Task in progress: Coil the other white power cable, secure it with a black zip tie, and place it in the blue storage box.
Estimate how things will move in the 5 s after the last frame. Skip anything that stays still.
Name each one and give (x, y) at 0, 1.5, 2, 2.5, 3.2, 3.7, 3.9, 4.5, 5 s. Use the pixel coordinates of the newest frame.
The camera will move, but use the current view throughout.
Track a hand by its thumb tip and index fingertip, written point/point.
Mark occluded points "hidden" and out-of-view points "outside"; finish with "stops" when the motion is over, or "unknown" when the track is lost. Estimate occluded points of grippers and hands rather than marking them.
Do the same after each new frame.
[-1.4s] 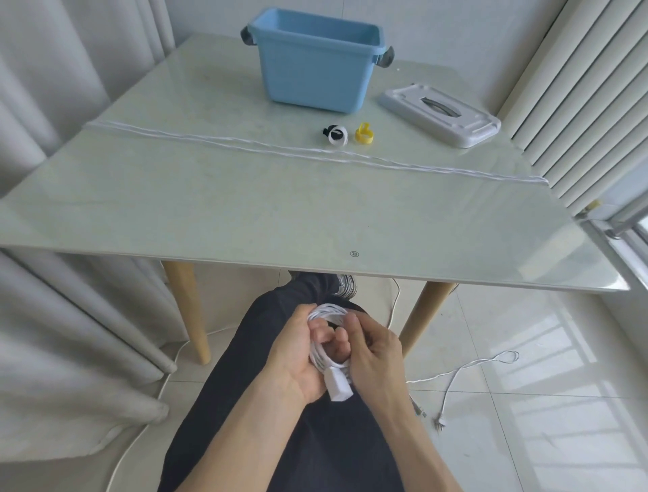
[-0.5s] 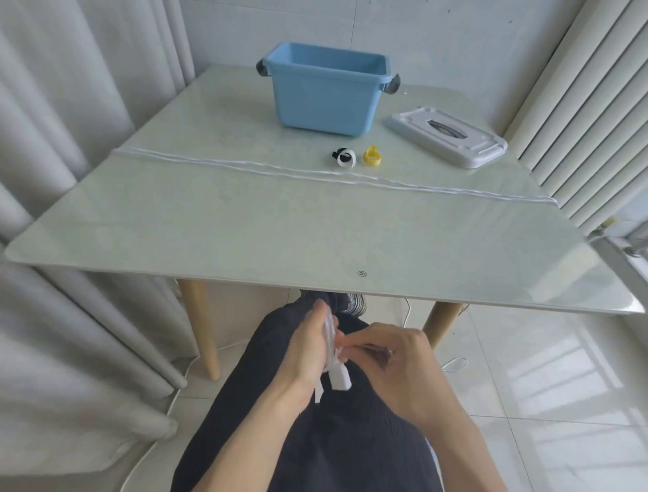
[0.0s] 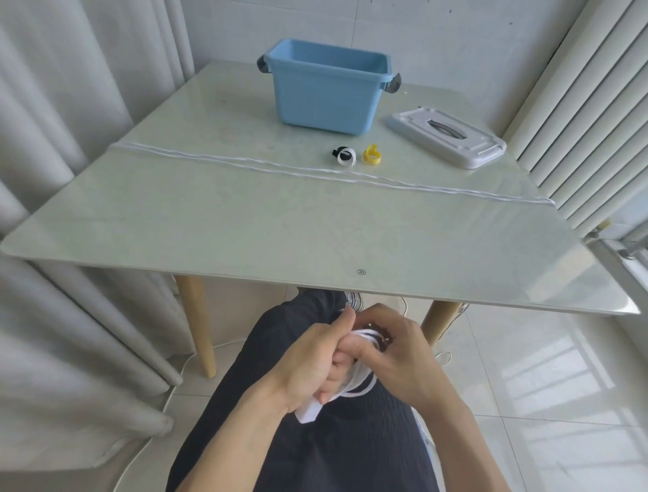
white power cable with plug and socket: (354, 363) (311, 324) (349, 386) (317, 338) (314, 333) (342, 395) (342, 382) (335, 381) (356, 370)
left hand: (356, 303)/(336, 370) (317, 308)/(325, 313) (372, 341)/(377, 395) (301, 294)/(290, 333) (327, 331)/(326, 323) (382, 361)/(355, 396) (375, 373)/(335, 393) (347, 347)/(319, 379) (358, 329)/(328, 366)
right hand: (337, 333)/(345, 338) (328, 363)/(331, 379) (333, 372)/(369, 364) (370, 335)/(376, 379) (341, 379)/(324, 378) (352, 386)/(390, 365) (388, 358)/(412, 346) (466, 352)/(469, 372) (382, 346)/(374, 357)

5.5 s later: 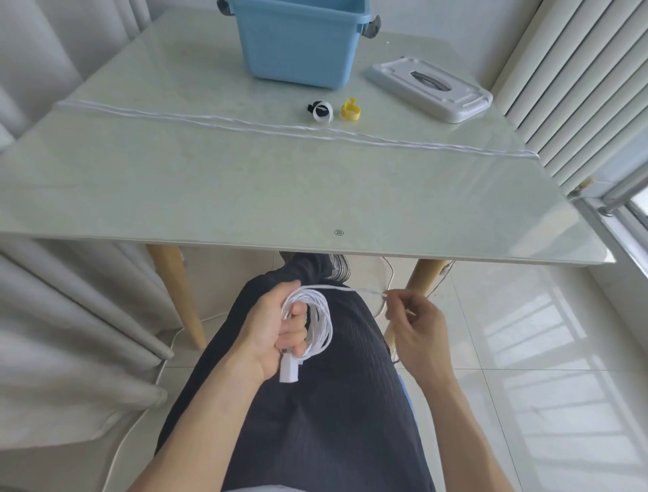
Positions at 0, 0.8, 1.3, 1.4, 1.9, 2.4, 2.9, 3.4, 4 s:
white power cable with plug and socket: (308, 324) (289, 300) (307, 294) (319, 312) (313, 364) (321, 348) (314, 318) (280, 303) (320, 342)
left hand: (302, 285)/(294, 315) (286, 275)/(296, 276) (325, 286)/(323, 303) (331, 297)/(335, 322) (325, 333)/(324, 365) (328, 316)/(295, 338) (307, 271)/(291, 310) (272, 276)/(275, 280) (333, 304)/(323, 343)
right hand: (391, 298)/(381, 300) (318, 354)/(301, 332) (328, 349)/(307, 357) (331, 347)/(309, 361) (326, 355)/(351, 330) (347, 295)/(367, 316) (348, 294)/(361, 324) (330, 351)/(327, 354) (318, 333)/(353, 314)

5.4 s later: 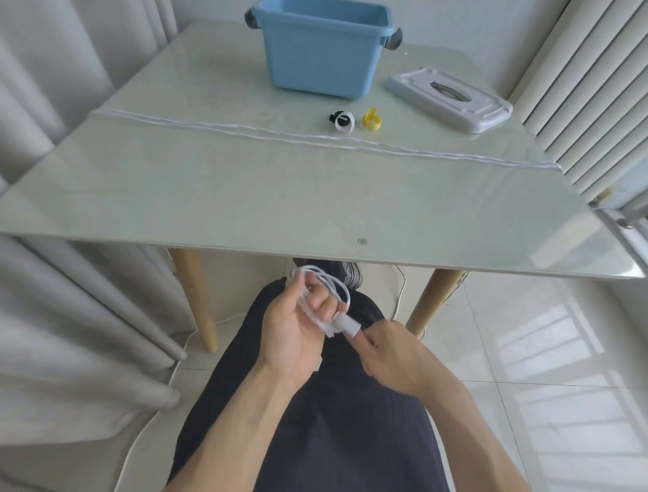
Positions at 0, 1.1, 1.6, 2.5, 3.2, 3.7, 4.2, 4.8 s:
white power cable with plug and socket: (324, 299) (342, 327) (304, 309) (364, 362) (402, 233) (357, 130) (265, 68) (269, 69)
white cable tie strap: (344, 122) (344, 122) (344, 122) (344, 122) (344, 122) hidden hidden (358, 124)
left hand: (307, 267)/(314, 289) (332, 276)/(316, 325) (288, 276)/(299, 285) (376, 298)/(360, 365) (406, 190)/(412, 218) (342, 87)/(347, 98) (231, 28)/(245, 59) (236, 34)/(253, 62)
right hand: (343, 321)/(380, 367) (426, 299)/(432, 314) (371, 365)/(362, 371) (361, 323)/(343, 314) (400, 162)/(385, 199) (370, 69)/(371, 113) (338, 109)/(340, 115) (367, 99)/(363, 104)

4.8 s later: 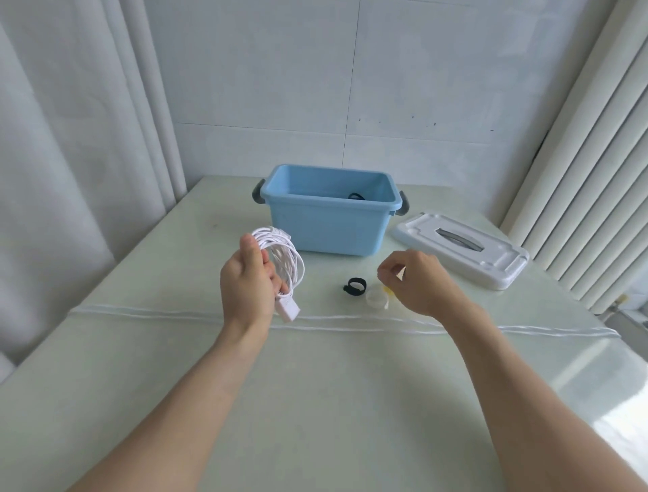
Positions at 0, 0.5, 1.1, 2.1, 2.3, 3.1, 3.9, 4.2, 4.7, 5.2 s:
white power cable with plug and socket: (279, 264) (290, 262) (297, 264) (290, 255) (288, 249) (329, 275) (312, 277) (322, 281) (327, 288) (319, 297)
black cable tie strap: (354, 287) (354, 287) (354, 287) (345, 285) (330, 261) (337, 271) (348, 284) (356, 280) (352, 286) (339, 291)
left hand: (244, 233)/(262, 261) (259, 234)/(272, 268) (268, 240)/(282, 272) (264, 239)/(282, 269) (300, 243)/(292, 265) (328, 263)/(332, 286) (316, 268)/(314, 281) (329, 285)/(341, 279) (342, 298)/(343, 278) (337, 302)/(324, 278)
right hand: (384, 269)/(379, 272) (398, 279)/(377, 262) (392, 293)/(372, 277) (347, 285)/(346, 282) (341, 266)/(335, 266) (345, 274)/(344, 294) (336, 293)/(345, 306) (342, 290)/(352, 300) (343, 298)/(330, 286) (341, 294)/(337, 285)

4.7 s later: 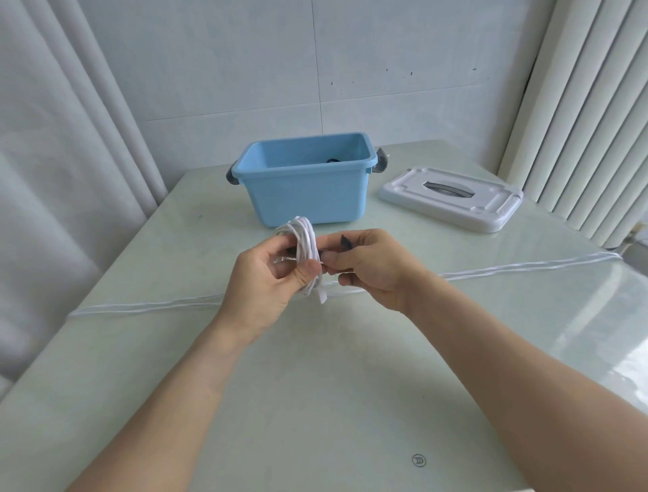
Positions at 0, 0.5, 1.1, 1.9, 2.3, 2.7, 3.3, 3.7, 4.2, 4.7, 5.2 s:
white power cable with plug and socket: (304, 254) (296, 265) (292, 248) (307, 278) (305, 285) (318, 276) (302, 274) (302, 274) (306, 272) (299, 266) (311, 277)
black cable tie strap: (332, 250) (319, 256) (315, 251) (307, 243) (308, 244) (325, 233) (303, 243) (308, 246) (309, 237) (306, 242) (297, 234)
left hand: (319, 262)/(319, 242) (314, 266)/(301, 245) (285, 247)/(281, 224) (308, 265)/(313, 254) (309, 279)/(311, 262) (293, 275)/(313, 252) (288, 263)/(291, 280) (308, 264)/(311, 269) (307, 254)/(315, 257) (308, 258)/(292, 235) (310, 271)/(316, 248)
right hand: (324, 263)/(309, 252) (321, 259)/(315, 250) (306, 270)/(303, 257) (306, 254)/(315, 254) (302, 246)/(319, 253) (319, 221)/(333, 241) (306, 254)/(315, 253) (308, 258)/(315, 257) (310, 251)/(315, 253) (304, 266)/(303, 257) (308, 247)/(311, 247)

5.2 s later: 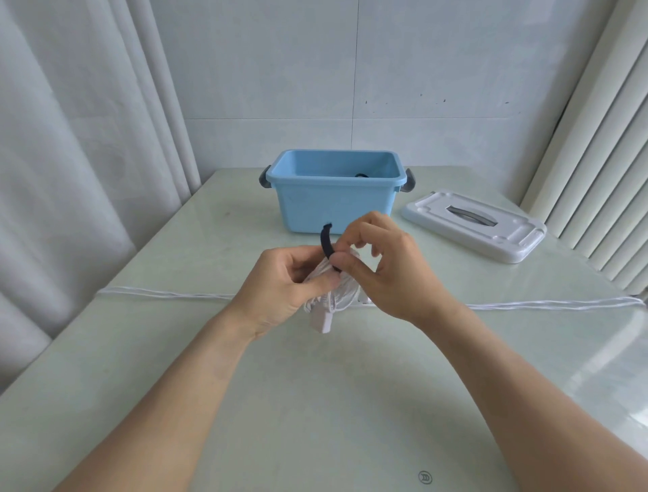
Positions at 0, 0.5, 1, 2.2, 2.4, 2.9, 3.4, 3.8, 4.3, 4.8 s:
white power cable with plug and socket: (334, 284) (337, 294) (346, 295) (353, 300) (336, 288) (325, 290) (330, 294) (327, 294) (345, 281) (341, 114)
black cable tie strap: (327, 241) (336, 251) (348, 276) (347, 281) (325, 271) (322, 269) (324, 266) (326, 265) (336, 260) (339, 103)
left hand: (334, 278)/(342, 257) (334, 287)/(338, 272) (350, 303)/(342, 275) (312, 290)/(349, 273) (326, 277)/(330, 266) (323, 273)/(322, 270) (322, 259)/(327, 272) (323, 263)/(322, 272) (330, 252)/(332, 265) (339, 108)/(334, 113)
right hand: (336, 255)/(339, 255) (335, 254)/(341, 259) (353, 253)/(344, 250) (347, 288)/(345, 287) (351, 252)/(350, 260) (331, 278)/(328, 252) (331, 267)/(332, 260) (335, 259)/(336, 261) (357, 233)/(354, 245) (390, 214)/(387, 231)

